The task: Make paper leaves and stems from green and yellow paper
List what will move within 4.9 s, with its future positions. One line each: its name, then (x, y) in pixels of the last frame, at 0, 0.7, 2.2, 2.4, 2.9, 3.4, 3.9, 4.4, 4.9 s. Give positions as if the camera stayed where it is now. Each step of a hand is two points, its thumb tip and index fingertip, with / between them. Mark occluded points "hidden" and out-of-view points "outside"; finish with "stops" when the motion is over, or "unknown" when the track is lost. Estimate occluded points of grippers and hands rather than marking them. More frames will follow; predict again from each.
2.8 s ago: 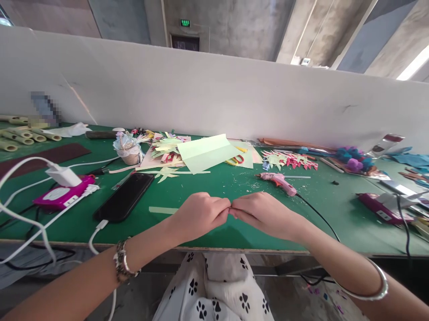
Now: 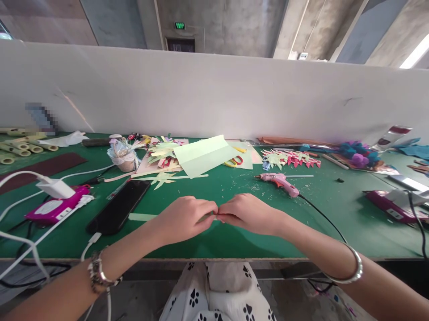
light green paper strip: (194, 218) (222, 199) (223, 231) (208, 235) (215, 244) (225, 236) (219, 231) (223, 224) (224, 215)
left hand: (211, 214)/(210, 219) (154, 198)/(149, 207) (218, 167)/(215, 177) (219, 171)/(214, 181) (221, 171)/(216, 183) (217, 169)/(215, 186) (221, 173)/(216, 187) (224, 176)/(220, 191) (218, 172)/(215, 188)
right hand: (219, 217)/(227, 224) (259, 206)/(266, 219) (219, 177)/(226, 185) (221, 173)/(226, 182) (219, 173)/(224, 183) (223, 173)/(226, 183) (220, 173)/(227, 185) (225, 171)/(229, 184) (222, 175)/(227, 186)

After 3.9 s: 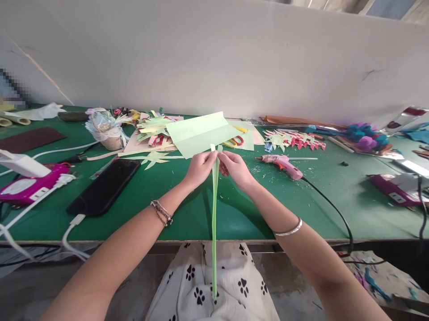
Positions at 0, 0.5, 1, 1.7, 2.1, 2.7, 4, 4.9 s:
light green paper strip: (214, 214) (219, 206) (220, 197) (220, 186) (215, 181) (217, 177) (215, 172) (214, 164)

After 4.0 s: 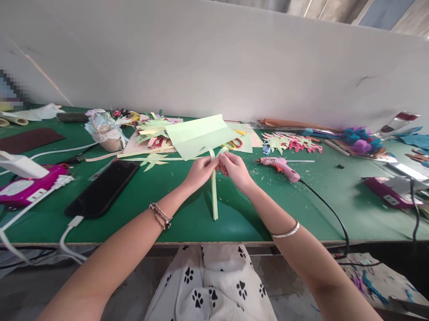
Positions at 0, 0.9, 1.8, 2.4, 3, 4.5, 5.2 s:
light green paper strip: (214, 174) (213, 166) (219, 158) (225, 151) (224, 148) stops

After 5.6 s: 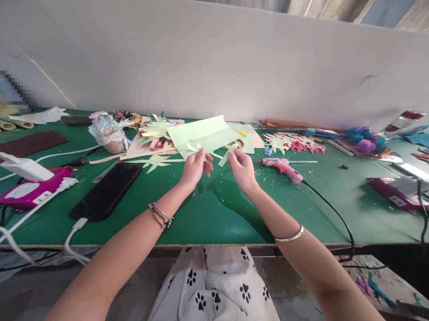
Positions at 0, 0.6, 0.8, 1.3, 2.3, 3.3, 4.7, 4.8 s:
light green paper strip: (231, 149) (214, 169) (233, 158) (210, 144) (206, 153) (218, 152) (216, 143) (217, 145)
light green paper strip: (194, 147) (190, 171) stops
left hand: (206, 147)/(211, 162) (201, 179)/(200, 146) (229, 160)/(233, 158) (207, 134)/(213, 135) (213, 138)/(217, 153) (227, 159)/(224, 171) (211, 146)/(211, 152) (212, 148)/(213, 153)
right hand: (229, 154)/(236, 165) (222, 183)/(233, 191) (233, 162)/(243, 175) (218, 171)/(228, 181) (214, 134)/(212, 138) (229, 129)/(230, 135) (226, 144)/(224, 146) (222, 147)/(220, 150)

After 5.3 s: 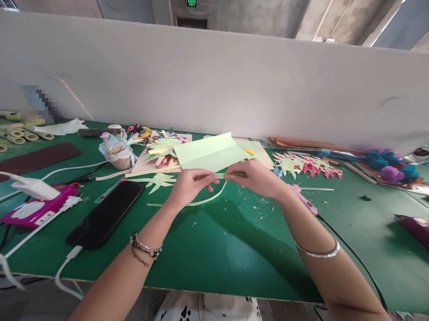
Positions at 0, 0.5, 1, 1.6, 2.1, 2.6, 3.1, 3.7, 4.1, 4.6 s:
light green paper strip: (222, 176) (226, 168) (231, 162) (222, 169) (219, 224) (221, 236) stops
light green paper strip: (195, 204) (195, 204) (195, 204) (195, 204) (195, 204) (215, 181) (224, 207) (225, 211) (224, 219) (216, 222)
left hand: (218, 176)/(218, 180) (212, 170)/(211, 175) (207, 166)/(206, 170) (193, 172)/(194, 177) (190, 209)/(190, 190) (217, 200)/(211, 202) (229, 217)/(224, 217) (219, 217)/(214, 230) (220, 226)/(214, 237) (219, 230)/(214, 235)
right hand: (227, 178)/(232, 185) (251, 167)/(256, 173) (260, 155)/(257, 161) (254, 161)/(259, 170) (242, 212)/(249, 220) (219, 208)/(213, 193) (235, 215)/(241, 220) (238, 209)/(252, 217) (221, 228)/(219, 232) (225, 229)/(226, 233)

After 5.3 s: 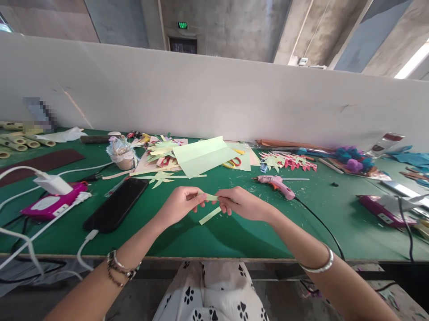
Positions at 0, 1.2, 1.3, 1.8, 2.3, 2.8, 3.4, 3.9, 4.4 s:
light green paper strip: (211, 197) (218, 198) (218, 198) (210, 190) (210, 188) (211, 189) (207, 195) (216, 186) (216, 188)
left hand: (209, 195)/(203, 207) (202, 192)/(203, 195) (201, 191)/(202, 195) (189, 187)/(189, 191) (185, 189)/(186, 192) (182, 193)/(184, 195) (175, 198)/(176, 201) (159, 180)/(162, 178) (164, 171)/(160, 172)
right hand: (221, 198)/(219, 210) (224, 213)/(215, 202) (227, 210)/(218, 208) (231, 193)/(231, 200) (235, 185)/(234, 190) (239, 183)/(237, 188) (233, 187)/(235, 196) (233, 192)/(232, 187) (234, 189)/(231, 185)

